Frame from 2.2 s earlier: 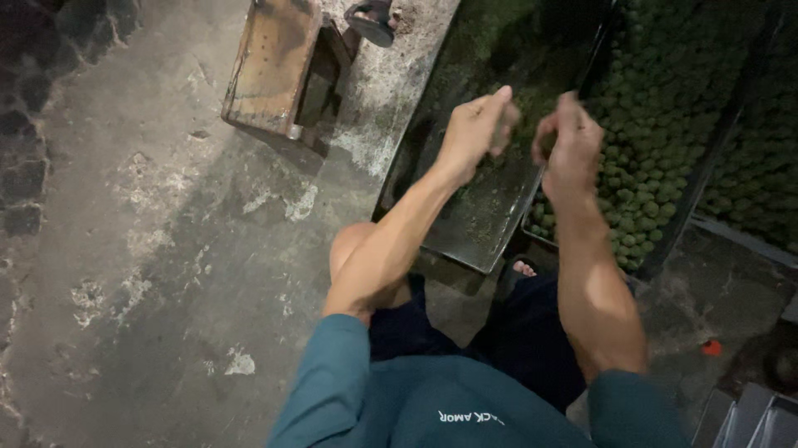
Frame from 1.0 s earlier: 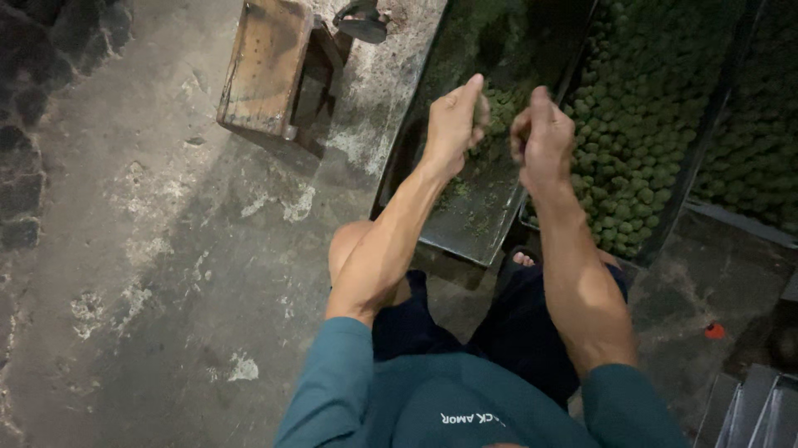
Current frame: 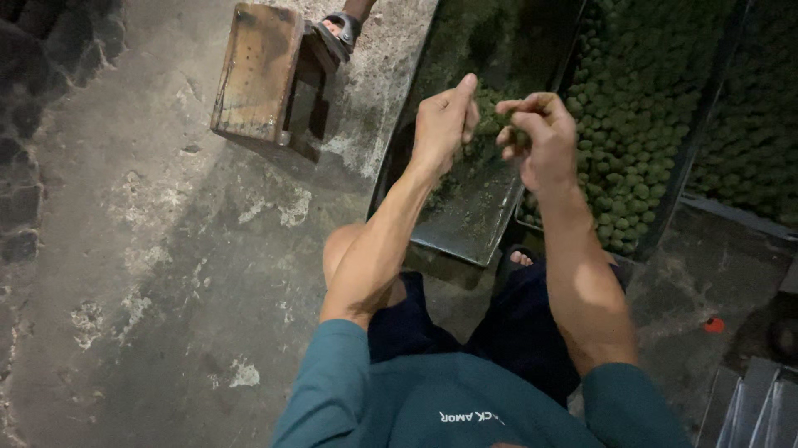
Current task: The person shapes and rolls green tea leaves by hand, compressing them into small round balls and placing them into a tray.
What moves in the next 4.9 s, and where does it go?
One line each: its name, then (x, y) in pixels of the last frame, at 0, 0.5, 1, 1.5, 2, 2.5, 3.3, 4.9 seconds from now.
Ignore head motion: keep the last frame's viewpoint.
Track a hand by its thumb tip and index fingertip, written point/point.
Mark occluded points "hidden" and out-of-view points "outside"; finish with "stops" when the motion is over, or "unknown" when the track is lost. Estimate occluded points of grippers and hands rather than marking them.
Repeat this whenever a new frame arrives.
green tea leaf ball: (520, 134) (525, 134) hidden hidden hidden (522, 145) (499, 134) hidden
left hand: (473, 80)/(475, 119) (461, 92)/(477, 95) (470, 92)/(485, 101) (460, 88)/(479, 117) (438, 89)/(446, 129) (419, 86)/(445, 114) (441, 86)/(456, 108) (486, 144)/(485, 150)
right hand: (515, 110)/(519, 107) (546, 91)/(533, 118) (552, 93)/(534, 129) (550, 95)/(530, 123) (547, 98)/(526, 125) (544, 100)/(521, 125) (527, 107)/(510, 129) (518, 197)/(521, 198)

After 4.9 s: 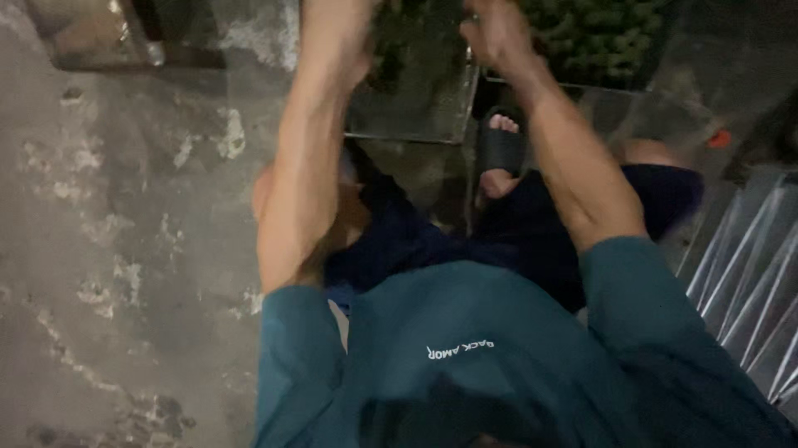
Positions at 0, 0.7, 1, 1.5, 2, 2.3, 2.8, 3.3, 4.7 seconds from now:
left hand: outside (229, 11)/outside (271, 4)/outside outside outside outside outside outside outside
right hand: (470, 18)/(476, 16) (383, 59)/(373, 40) (381, 40)/(385, 8) outside outside outside outside outside outside

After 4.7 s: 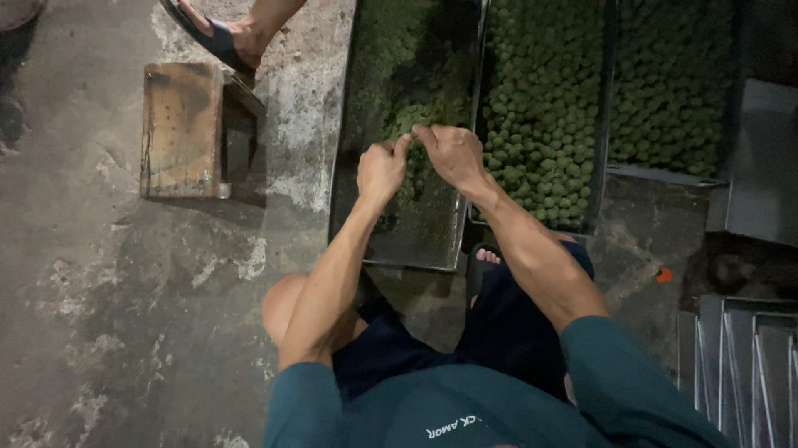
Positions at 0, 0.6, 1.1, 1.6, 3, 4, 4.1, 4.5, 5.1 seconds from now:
green tea leaf ball: hidden hidden (407, 150) (397, 153) hidden hidden hidden (369, 142) (367, 146)
left hand: (406, 136)/(400, 145) (405, 121)/(406, 157) (405, 118)/(416, 134) (390, 120)/(404, 140) (388, 133)/(388, 157) (381, 129)/(389, 152) (381, 124)/(385, 157) (354, 112)/(377, 129) (349, 111)/(372, 128)
right hand: (419, 131)/(434, 145) (447, 135)/(437, 123) unknown

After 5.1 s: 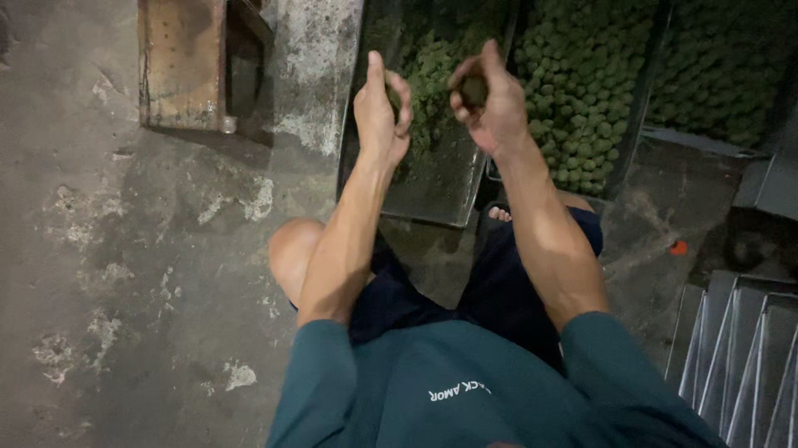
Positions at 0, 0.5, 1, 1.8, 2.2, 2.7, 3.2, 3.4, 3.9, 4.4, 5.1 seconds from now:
green tea leaf ball: (394, 102) (385, 96) (395, 85) (393, 104) hidden hidden hidden hidden hidden hidden hidden
green tea leaf ball: (474, 90) (477, 87) (472, 80) (526, 121) (546, 136) hidden hidden hidden hidden hidden hidden
left hand: (375, 59)/(401, 81) (368, 61)/(395, 76) (375, 56)/(400, 76) (367, 49)/(388, 85) (469, 88)/(472, 113) (436, 85)/(459, 74) (342, 81)/(349, 67) (349, 84)/(354, 71) (386, 103)/(389, 94) (382, 58)/(409, 79) (375, 52)/(382, 88)
right hand: (488, 52)/(467, 78) (495, 53)/(468, 74) (481, 57)/(471, 69) (487, 63)/(477, 99) (554, 108)/(537, 118) (474, 115)/(471, 109) (392, 178)/(388, 157) (398, 170)/(397, 163) (411, 131)/(421, 125) (404, 102)/(393, 73) (410, 71)/(414, 76)

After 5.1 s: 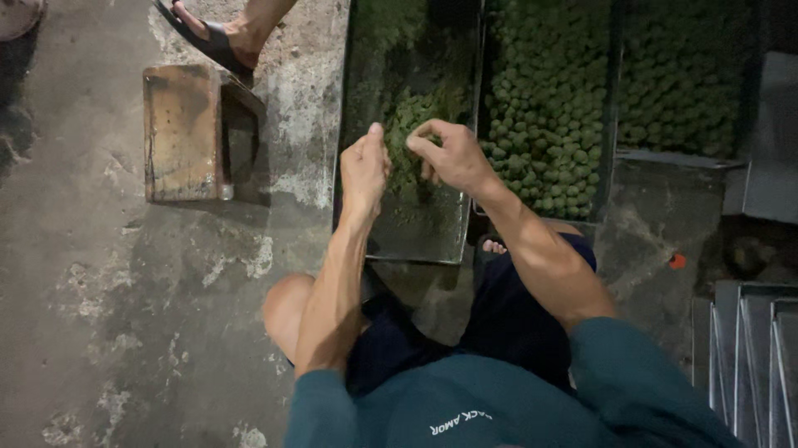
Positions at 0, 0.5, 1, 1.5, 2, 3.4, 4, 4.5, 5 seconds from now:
green tea leaf ball: hidden (382, 157) (380, 154) (377, 151) (374, 147) hidden hidden (356, 163) (353, 148)
green tea leaf ball: hidden hidden hidden hidden (440, 131) (450, 143) (450, 139) (450, 135) (460, 124)
left hand: (375, 126)/(384, 159) (384, 132)/(391, 134) (388, 135)/(395, 131) (377, 128)/(389, 143) (363, 128)/(376, 128) (328, 125)/(351, 147) (335, 122)/(352, 147) (327, 123)/(354, 142) (328, 124)/(359, 132)
right hand: (411, 141)/(415, 145) (423, 134)/(432, 143) (412, 157)/(411, 145) (410, 161)/(413, 141) (439, 113)/(432, 111) (454, 102)/(448, 132) (451, 103)/(447, 136) (458, 99)/(447, 127) (465, 100)/(449, 117)

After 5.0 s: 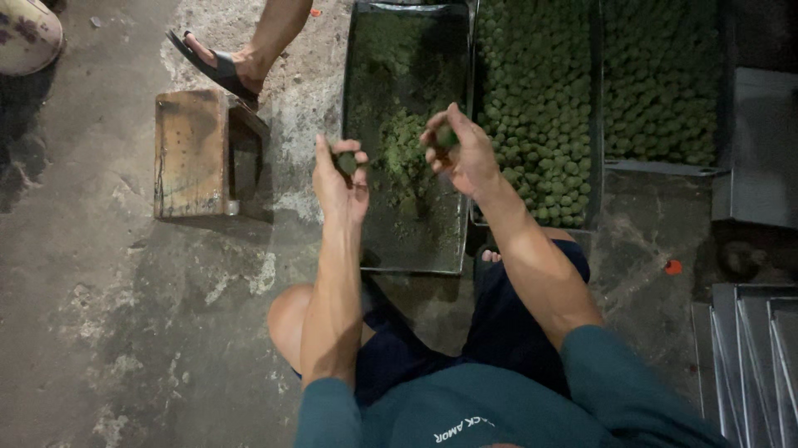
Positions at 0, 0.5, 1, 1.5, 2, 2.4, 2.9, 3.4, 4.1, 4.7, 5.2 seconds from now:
green tea leaf ball: (347, 162) (345, 164) (460, 168) hidden hidden hidden hidden hidden hidden hidden hidden
green tea leaf ball: hidden hidden hidden hidden hidden (358, 163) (317, 149) hidden hidden (325, 160) (325, 160)
left hand: (322, 140)/(351, 147) (326, 135)/(351, 146) (452, 150)/(464, 157) (342, 145)/(356, 140) (259, 177)/(271, 177) (280, 172)/(287, 172) (281, 165)/(288, 170) (289, 162)/(294, 163) (293, 164)/(296, 165) (290, 165)/(290, 164) (300, 177)/(297, 175)
right hand: (448, 114)/(435, 130) (445, 111)/(435, 126) (511, 170)/(511, 166) (434, 183)/(432, 180) (420, 239)/(413, 231) (433, 261)/(428, 253) (397, 253)/(386, 247) (448, 288)/(440, 289) (448, 285)/(449, 286) (443, 251)/(440, 246) (439, 247)/(435, 244)

